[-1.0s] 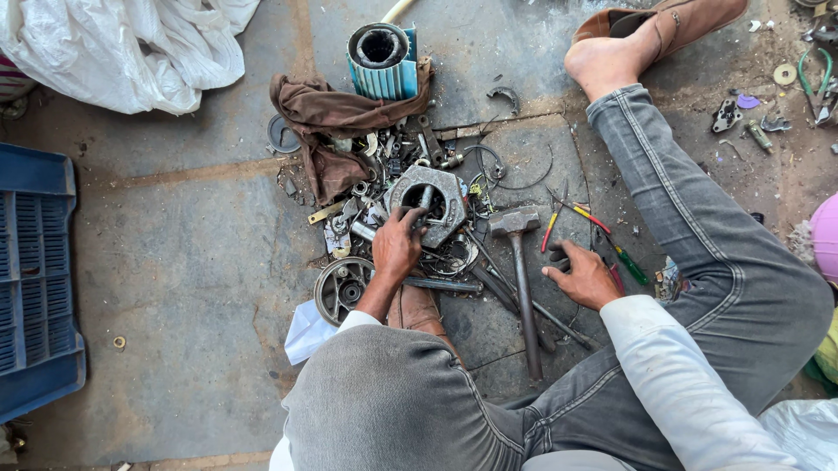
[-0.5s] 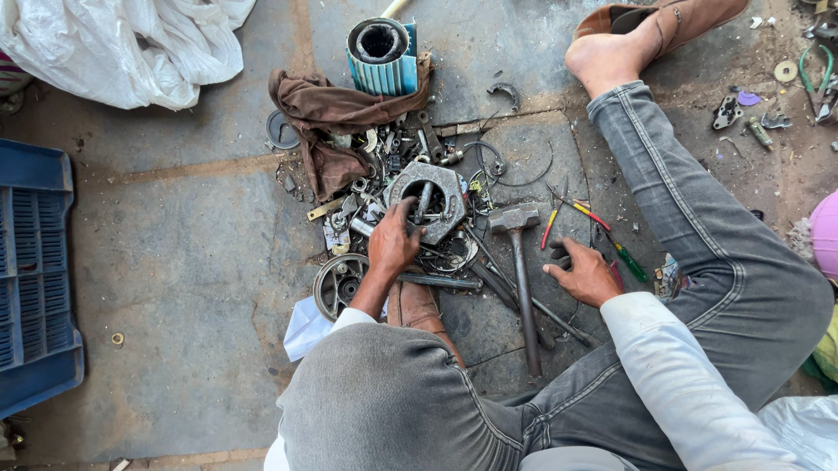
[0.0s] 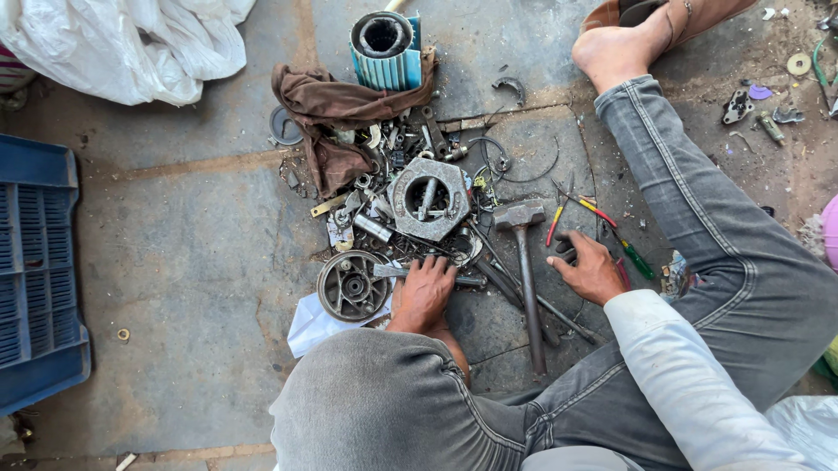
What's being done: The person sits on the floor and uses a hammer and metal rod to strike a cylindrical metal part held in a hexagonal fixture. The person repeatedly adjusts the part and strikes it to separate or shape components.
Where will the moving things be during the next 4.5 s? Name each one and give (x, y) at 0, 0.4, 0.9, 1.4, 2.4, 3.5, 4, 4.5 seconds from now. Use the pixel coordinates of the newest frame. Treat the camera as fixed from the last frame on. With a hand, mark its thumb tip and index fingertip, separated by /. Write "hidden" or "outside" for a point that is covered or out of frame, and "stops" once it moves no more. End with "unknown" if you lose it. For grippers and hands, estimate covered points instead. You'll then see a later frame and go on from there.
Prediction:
dark metal chisel rod with flattened head: (429, 276) (429, 267) (364, 256) (373, 217) (375, 208) (377, 217) (373, 211) (376, 207)
small dark metal piece: (564, 249) (563, 248) (542, 244) hidden hidden hidden hidden (438, 255)
left hand: (446, 283)/(451, 271) (426, 271)/(431, 259) (383, 250)/(373, 240) (383, 215)/(366, 206) (386, 204)/(379, 197) (384, 212)/(380, 206) (386, 207)/(385, 202) (399, 202)/(398, 197)
right hand: (551, 260)/(563, 238) (550, 259)/(561, 239) (532, 252)/(540, 227) (449, 218)/(448, 200) (448, 214)/(445, 202) (453, 224)/(444, 201) (445, 234)/(450, 225) (428, 254)/(435, 250)

